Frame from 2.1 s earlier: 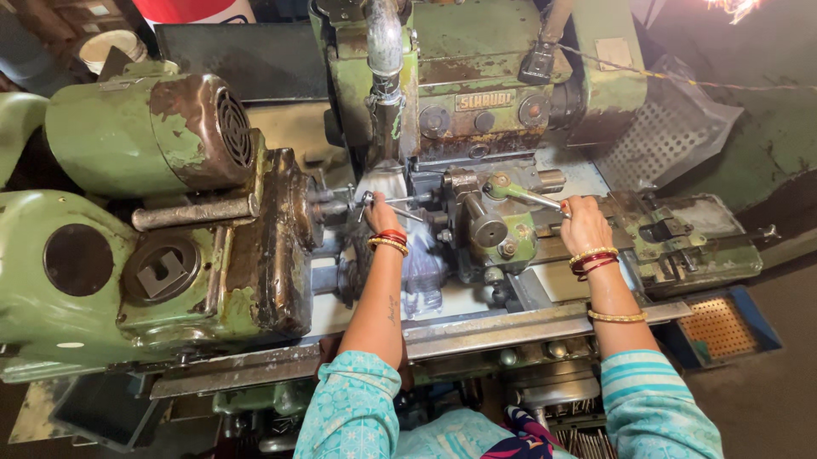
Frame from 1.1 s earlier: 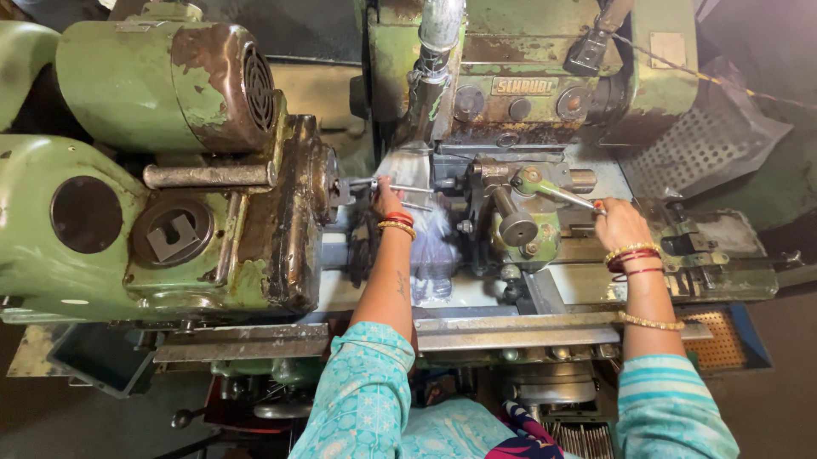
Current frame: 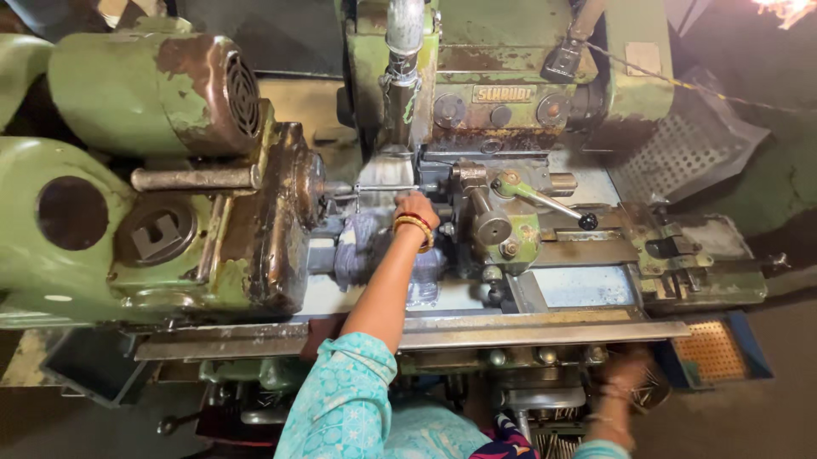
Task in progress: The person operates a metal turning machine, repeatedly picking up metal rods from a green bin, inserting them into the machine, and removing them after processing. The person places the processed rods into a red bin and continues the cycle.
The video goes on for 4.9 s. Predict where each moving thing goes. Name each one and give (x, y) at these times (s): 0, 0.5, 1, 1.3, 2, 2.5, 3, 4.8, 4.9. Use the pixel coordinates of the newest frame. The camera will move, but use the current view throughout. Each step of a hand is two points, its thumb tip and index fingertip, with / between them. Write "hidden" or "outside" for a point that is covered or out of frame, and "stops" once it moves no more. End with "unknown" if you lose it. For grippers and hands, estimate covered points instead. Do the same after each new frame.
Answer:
steel rod: hidden hidden (290, 441) outside outside outside hidden hidden hidden
small metal ring clamp: hidden (135, 332) (292, 433) outside (316, 432) (387, 417) (369, 416) (309, 440) (314, 437)
left hand: (431, 212)/(415, 199) (148, 339)/(131, 329) (296, 438)/(280, 426) outside/(264, 458) outside outside outside outside (231, 440)/(239, 425)
right hand: (622, 338)/(623, 337) (532, 385)/(541, 376) (314, 416)/(313, 421) (290, 451)/outside (332, 431)/(329, 438) (399, 421)/(399, 430) (380, 420)/(380, 430) (323, 435)/(321, 448) (328, 430)/(325, 444)

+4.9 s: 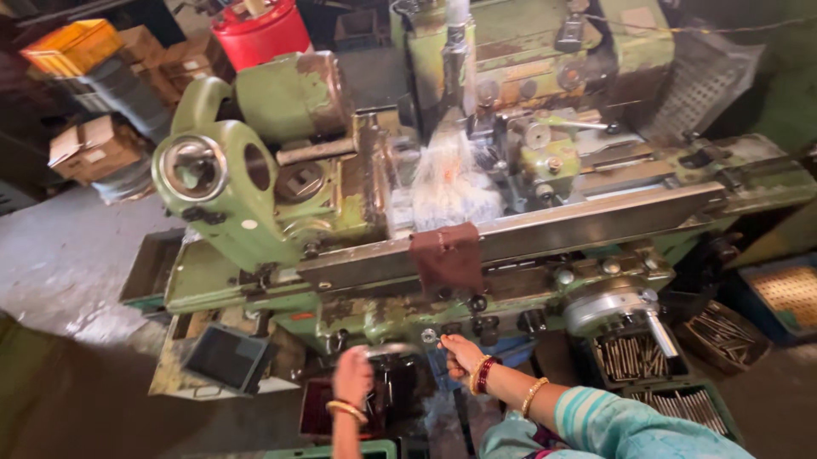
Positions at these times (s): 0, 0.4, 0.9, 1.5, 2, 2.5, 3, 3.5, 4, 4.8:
steel rod: hidden (443, 378) (451, 341) (464, 340) (435, 282) (468, 163) (470, 164) (465, 158) stops
small metal ring clamp: (429, 337) (447, 336) (453, 323) (465, 346) (435, 283) (441, 142) (444, 149) stops
left hand: (364, 348)/(367, 339) (446, 343)/(445, 327) (450, 326)/(443, 319) (472, 328)/(459, 334) (456, 262)/(440, 267) (449, 128)/(453, 132) (448, 139)/(449, 143) stops
right hand: (439, 330)/(439, 342) (457, 336)/(456, 348) (461, 316)/(463, 329) (467, 345)/(488, 367) (525, 269)/(523, 278) (610, 98)/(619, 97) (607, 132)/(604, 122) (610, 137)/(609, 128) stops

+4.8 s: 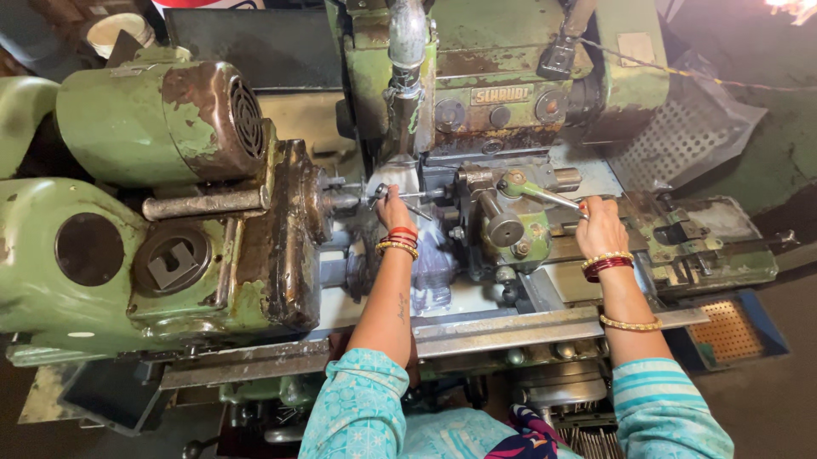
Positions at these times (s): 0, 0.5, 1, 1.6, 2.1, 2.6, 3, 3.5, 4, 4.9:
steel rod: (411, 208) (409, 205) (402, 199) (408, 216) (402, 222) (402, 210) (396, 197) (403, 195) (395, 194) (395, 194)
small metal ring clamp: (382, 191) (379, 189) (371, 187) (375, 202) (369, 206) (369, 201) (366, 200) stops
left hand: (391, 179)/(394, 181) (388, 175)/(391, 182) (374, 167)/(378, 179) (381, 187)/(387, 197) (379, 193)/(383, 207) (375, 188)/(385, 197) (373, 189)/(382, 188) (365, 186)/(380, 182) (443, 218)/(434, 217) (276, 435)/(256, 439)
right hand: (585, 218)/(584, 206) (582, 212)/(579, 212) (584, 221)/(584, 215) (592, 205)/(593, 197) (593, 203)/(593, 194) (594, 201)/(595, 194) (593, 202)/(592, 196) (591, 219)/(585, 197) (712, 328)/(716, 320) (405, 424)/(410, 417)

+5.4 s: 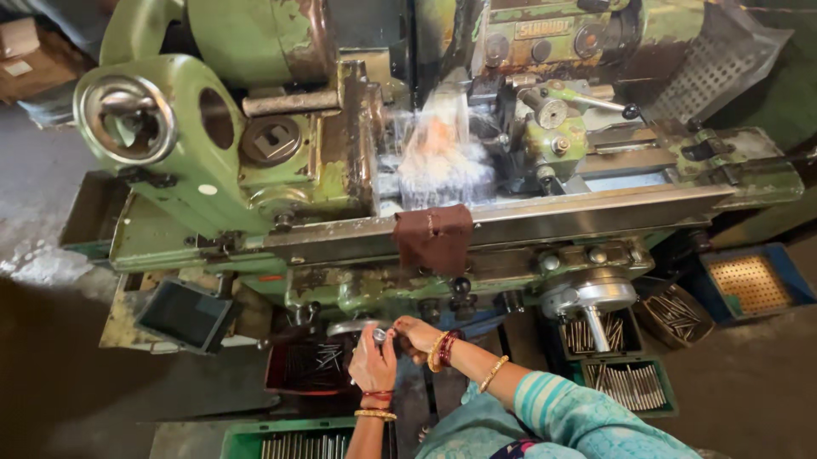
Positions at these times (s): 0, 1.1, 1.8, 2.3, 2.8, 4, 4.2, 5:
steel rod: (379, 339) (317, 457) hidden hidden hidden hidden hidden hidden
small metal ring clamp: (379, 335) (502, 289) (477, 288) (474, 299) (486, 308) (492, 309) (492, 304) (449, 306)
left hand: (390, 331)/(375, 325) outside/(315, 452) outside/(327, 444) (359, 454)/(321, 448) (346, 452)/(327, 446) (317, 442)/(262, 446) (293, 445)/(258, 447) outside
right hand: (395, 323)/(396, 333) (516, 290)/(513, 297) (491, 289)/(490, 298) (487, 299)/(488, 305) (501, 307)/(503, 314) (508, 309)/(510, 315) (507, 306)/(506, 314) (462, 305)/(463, 314)

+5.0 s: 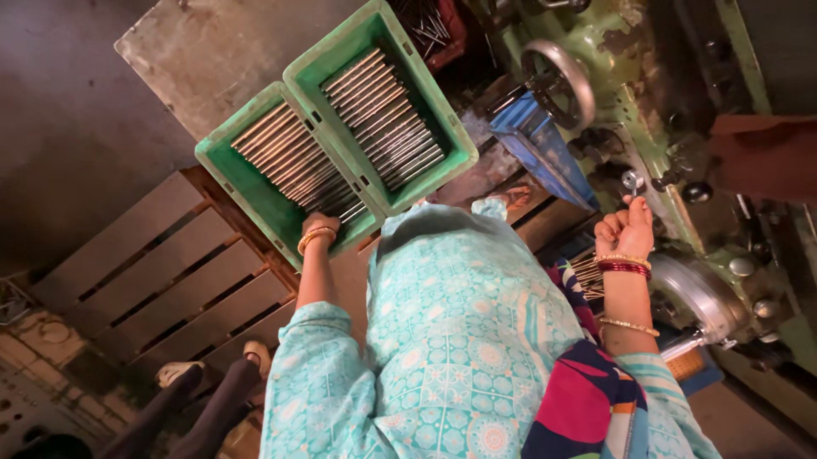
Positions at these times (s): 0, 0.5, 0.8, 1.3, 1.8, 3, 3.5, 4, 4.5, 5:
steel rod: hidden hidden hidden hidden hidden (692, 208) outside outside outside outside
small metal ring clamp: (633, 181) (633, 193) (631, 194) (599, 169) (621, 134) (684, 204) outside outside outside outside
left hand: (336, 219)/(328, 224) (337, 207)/(329, 216) (336, 209)/(329, 220) (364, 97)/(355, 99) (547, 35)/(557, 34) (720, 227)/(732, 207) outside outside outside outside
right hand: (644, 198)/(630, 201) (645, 209)/(629, 212) (641, 212)/(626, 215) (605, 185)/(595, 191) (625, 149)/(610, 154) (654, 197)/(639, 225) outside outside outside outside

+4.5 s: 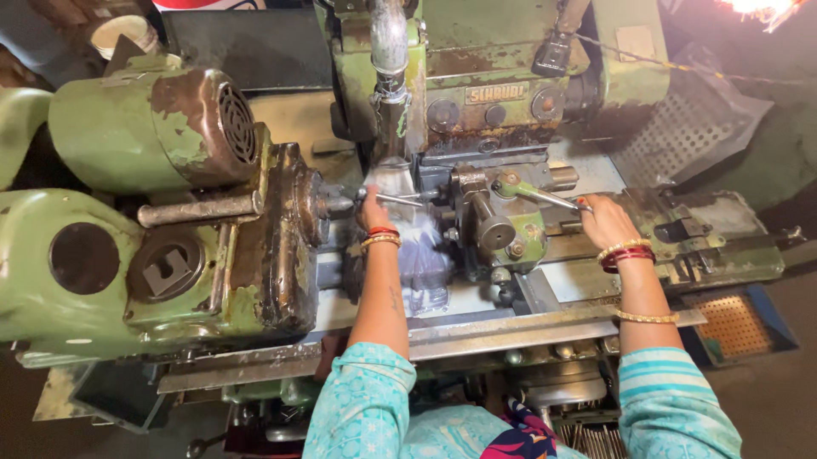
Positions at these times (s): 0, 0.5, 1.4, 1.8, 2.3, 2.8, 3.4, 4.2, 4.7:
steel rod: (403, 195) (404, 223) (395, 212) (394, 214) (396, 215) hidden hidden outside outside
small metal ring clamp: hidden hidden hidden hidden hidden hidden (240, 447) outside outside
left hand: (371, 175)/(371, 179) (375, 183)/(378, 191) (357, 180)/(371, 181) (358, 179)/(370, 182) (361, 181)/(376, 184) (426, 219)/(394, 193) (249, 422)/(234, 430) outside outside
right hand: (584, 205)/(581, 203) (589, 200)/(588, 195) (572, 226)/(576, 222) (574, 225)/(576, 224) (745, 265)/(746, 245) (633, 340)/(634, 327) (418, 417)/(419, 415) outside outside

